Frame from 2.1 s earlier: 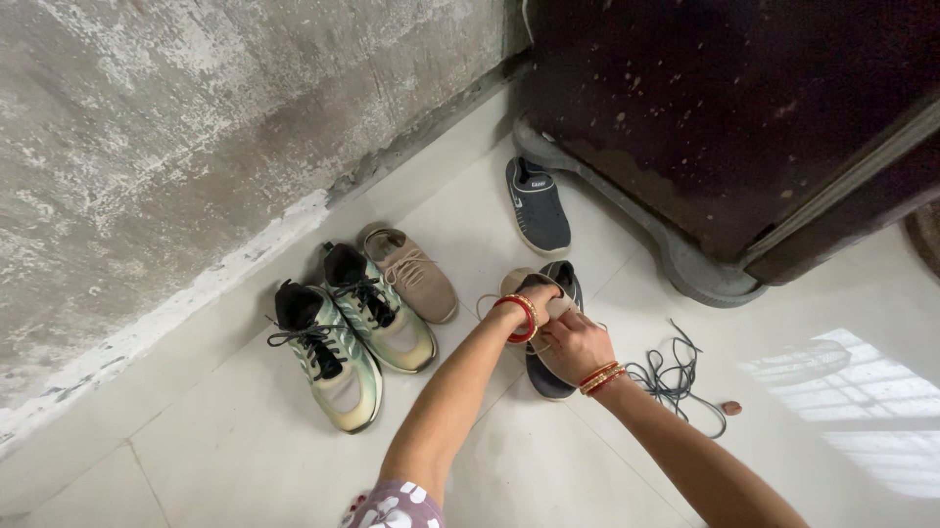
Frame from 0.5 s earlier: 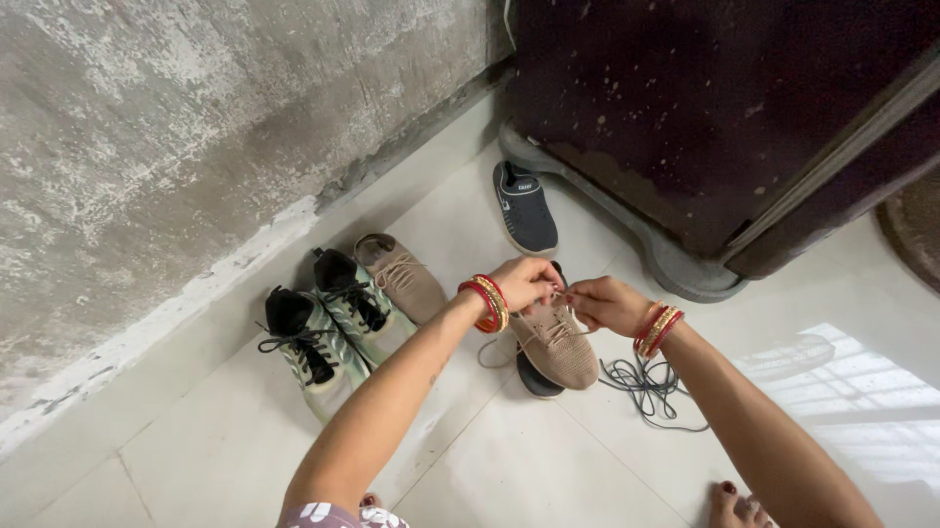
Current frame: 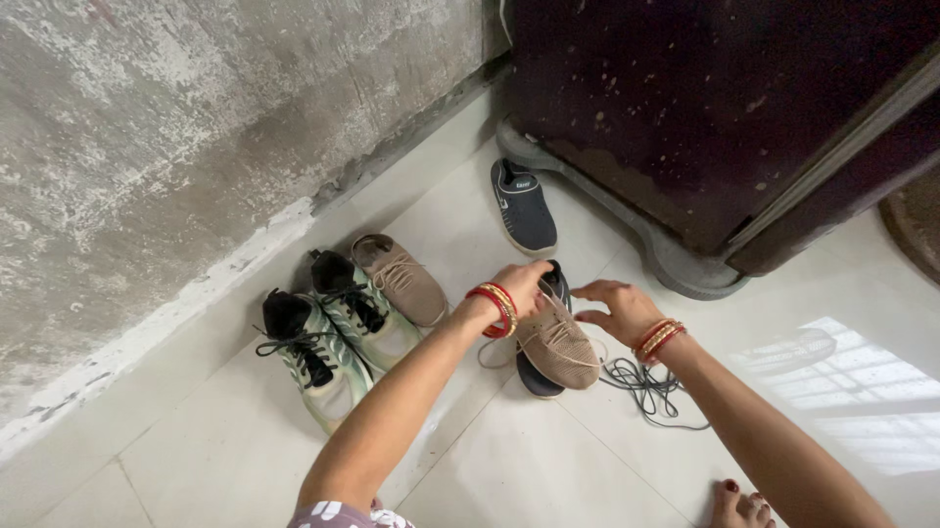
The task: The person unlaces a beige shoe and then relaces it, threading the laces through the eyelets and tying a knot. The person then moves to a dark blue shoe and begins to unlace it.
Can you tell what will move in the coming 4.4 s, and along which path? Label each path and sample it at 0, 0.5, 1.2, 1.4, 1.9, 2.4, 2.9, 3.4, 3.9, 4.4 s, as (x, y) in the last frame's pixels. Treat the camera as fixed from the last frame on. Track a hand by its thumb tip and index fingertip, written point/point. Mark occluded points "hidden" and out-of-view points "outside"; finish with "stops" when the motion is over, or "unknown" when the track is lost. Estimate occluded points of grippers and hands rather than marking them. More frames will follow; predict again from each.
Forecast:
beige lace-up shoe: (557, 343) (554, 340) (551, 338) (548, 328) (550, 310) (553, 310) (556, 305) (555, 307) (557, 313) (563, 336)
beige shoelace: (557, 326) (562, 325) (557, 338) (560, 324) (571, 306) (570, 306) (571, 297) (567, 301) (564, 311) (572, 325)
left hand: (535, 295)/(550, 269) (563, 298)/(558, 273) (559, 309)/(542, 303) (557, 302)/(546, 305) (561, 292)/(549, 302) (559, 290)/(548, 301) (559, 292)/(551, 297) (555, 294)/(554, 295) (546, 295)/(547, 293) (554, 319)/(553, 303)
right hand: (577, 316)/(574, 291) (570, 309)/(566, 292) (564, 333)/(563, 329) (571, 323)/(571, 320) (568, 316)/(568, 314) (569, 313)/(568, 310) (569, 305)/(571, 301) (569, 303)/(575, 286) (574, 290)/(574, 287) (605, 283)/(601, 282)

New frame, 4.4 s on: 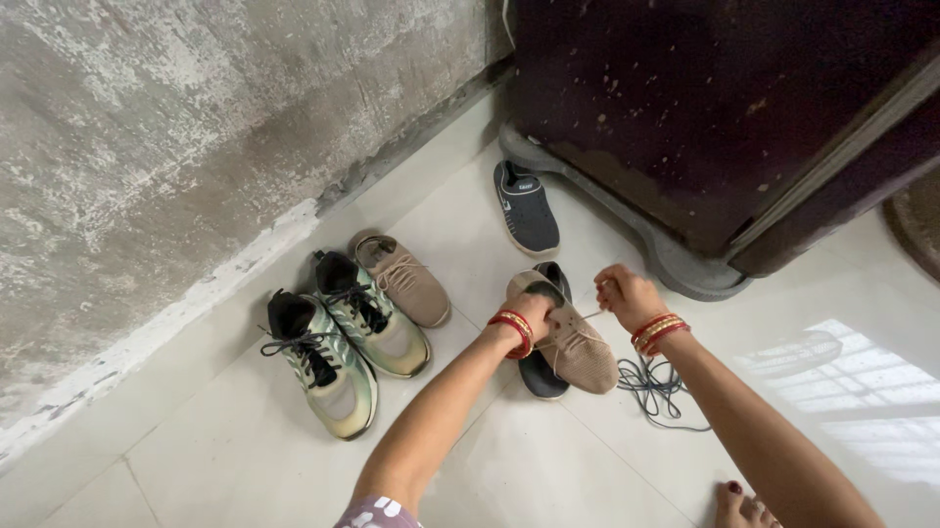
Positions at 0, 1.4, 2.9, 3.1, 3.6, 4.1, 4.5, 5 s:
beige lace-up shoe: (566, 337) (543, 339) (522, 342) (524, 344) (560, 342) stops
beige shoelace: (574, 327) (548, 345) (545, 323) (539, 319) (571, 314) (557, 346) stops
left hand: (556, 321)/(555, 305) (571, 401)/(514, 361) (519, 335)/(501, 299) (514, 327)/(504, 322) (548, 310)/(546, 303) (538, 328)/(552, 317) stops
right hand: (607, 284)/(602, 284) (594, 369)/(589, 372) (588, 306)/(580, 307) (624, 253)/(618, 260) (717, 201)/(705, 210) (564, 340)/(556, 334) stops

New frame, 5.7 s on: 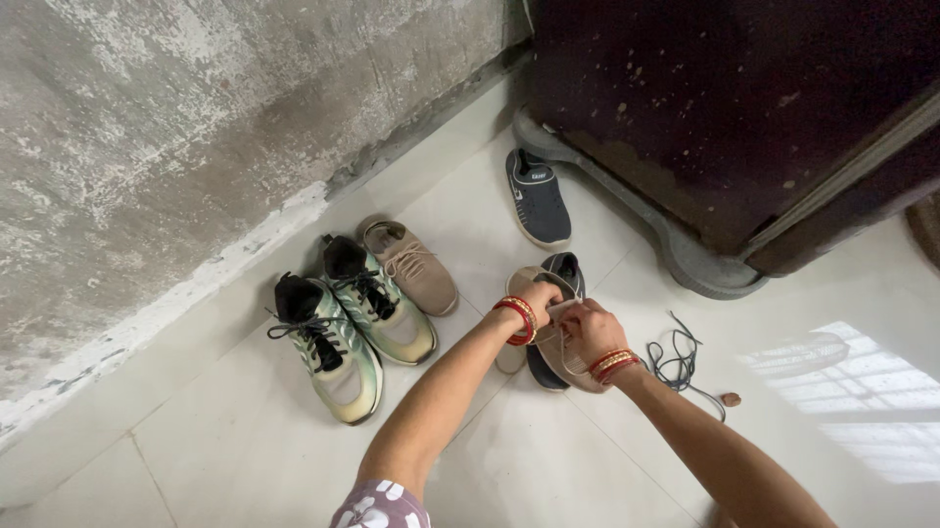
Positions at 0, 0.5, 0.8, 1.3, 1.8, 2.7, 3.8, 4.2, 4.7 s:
beige shoelace: (566, 334) (568, 331) (566, 328) (560, 315) (567, 325) (580, 310) (579, 324) (575, 313) (568, 327)
left hand: (543, 312)/(558, 303) (545, 311)/(556, 301) (545, 314)/(564, 290) (544, 310)/(562, 286) (545, 313)/(547, 292) (537, 315)/(541, 301) (574, 289)/(577, 276) (579, 236)/(586, 236) (576, 294)/(577, 285)
right hand: (570, 326)/(565, 320) (569, 321)/(571, 313) (572, 322)/(574, 313) (553, 329)/(555, 318) (568, 301)/(566, 298) (631, 258)/(628, 259) (584, 309)/(578, 283) (605, 265)/(591, 250) (595, 297)/(584, 285)

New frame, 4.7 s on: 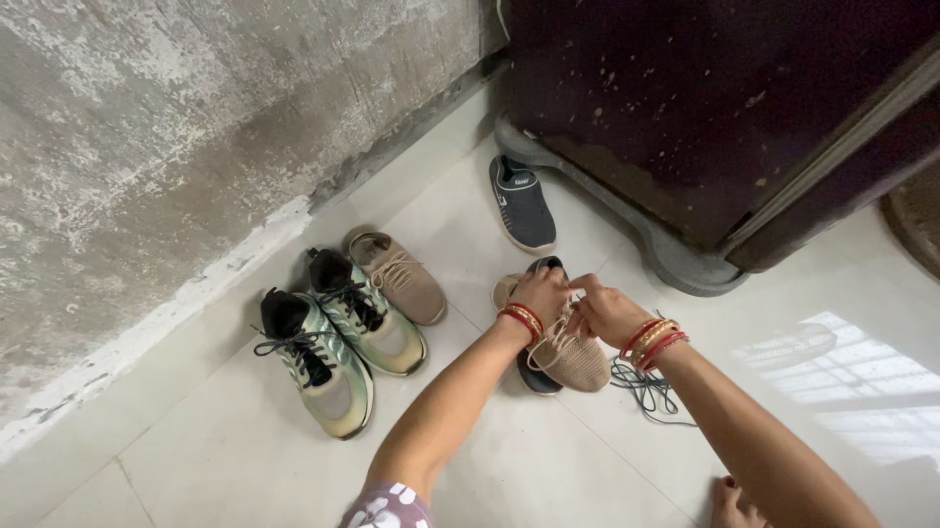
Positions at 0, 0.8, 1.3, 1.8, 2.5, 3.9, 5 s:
beige lace-up shoe: (561, 342) (556, 336) (552, 332) (546, 327) (549, 324) (561, 336) (528, 309)
beige shoelace: (558, 331) (560, 326) (558, 324) (553, 327) (548, 318) (568, 314) (529, 309)
left hand: (564, 298)/(565, 289) (564, 302)/(558, 304) (553, 303)/(548, 309) (545, 303)/(539, 315) (546, 301)/(546, 309) (562, 288)/(552, 293) (503, 308)/(500, 298)
right hand: (582, 301)/(571, 289) (571, 320)/(569, 313) (558, 328)/(560, 325) (559, 327)/(557, 324) (554, 315)/(555, 312) (641, 236)/(634, 231) (547, 307)/(557, 300)

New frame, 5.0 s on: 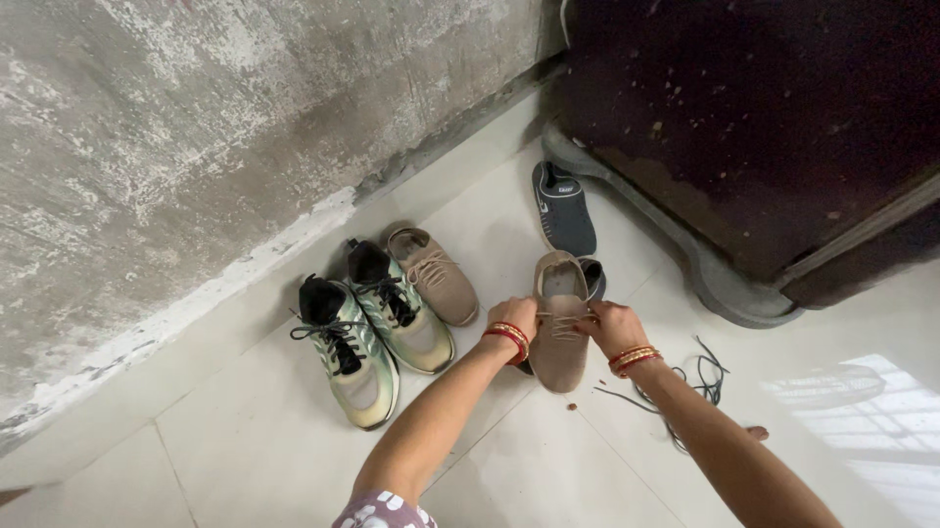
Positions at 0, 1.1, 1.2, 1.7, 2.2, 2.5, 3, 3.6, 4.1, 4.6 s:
left hand: (533, 318)/(531, 308) (554, 315)/(561, 322) (554, 319)/(560, 331) (568, 317)/(572, 321) (555, 322)/(554, 322) (541, 308)/(538, 307) (541, 306)/(543, 308) (551, 302)/(554, 301) (573, 307)/(573, 299) (570, 312)/(567, 291)
right hand: (579, 323)/(590, 316) (583, 344)/(584, 338) (582, 338)/(583, 331) (581, 328)/(584, 316) (604, 312)/(599, 307) (645, 295)/(633, 289) (589, 318)/(590, 309) (596, 317)/(590, 313) (585, 301)/(580, 296) (578, 315)/(575, 303)

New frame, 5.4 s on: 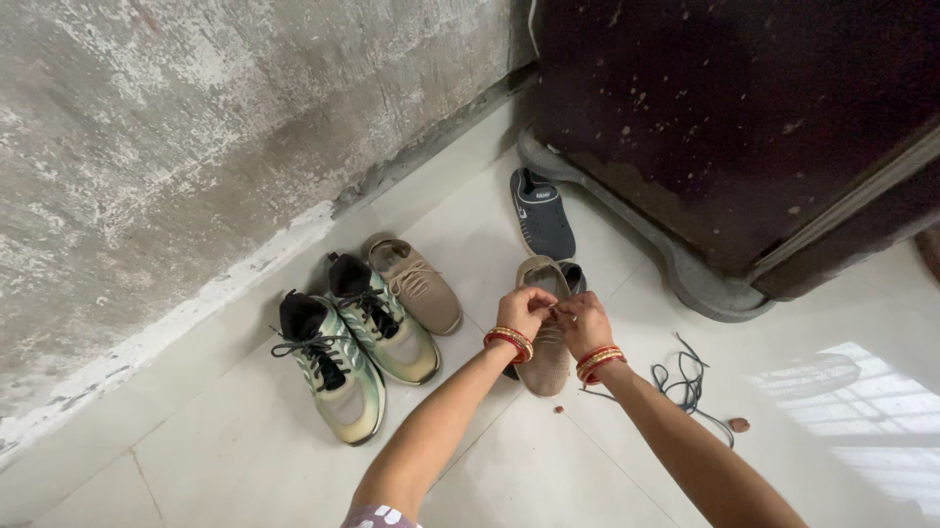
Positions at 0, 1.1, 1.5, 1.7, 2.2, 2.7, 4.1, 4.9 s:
beige lace-up shoe: (542, 329) (542, 329) (542, 329) (542, 329) (542, 329) (542, 329) (449, 244) (464, 251)
beige shoelace: (549, 318) (548, 314) (549, 315) (550, 317) (549, 316) (550, 319) (461, 239) (461, 239)
dark blue shoe: (568, 287) (568, 287) (568, 287) (568, 287) (568, 287) (568, 287) (532, 325) (579, 339)
left hand: (547, 310)/(552, 301) (546, 306)/(550, 298) (549, 307)/(552, 297) (540, 307)/(546, 294) (523, 305)/(527, 304) (521, 309)/(516, 306) (471, 286)/(471, 267) (548, 278)/(568, 252)
right hand: (561, 315)/(560, 307) (560, 313)/(562, 307) (563, 316)/(562, 308) (570, 320)/(576, 315) (582, 328)/(589, 325) (582, 324)/(589, 308) (571, 314)/(557, 296) (610, 325)/(604, 306)

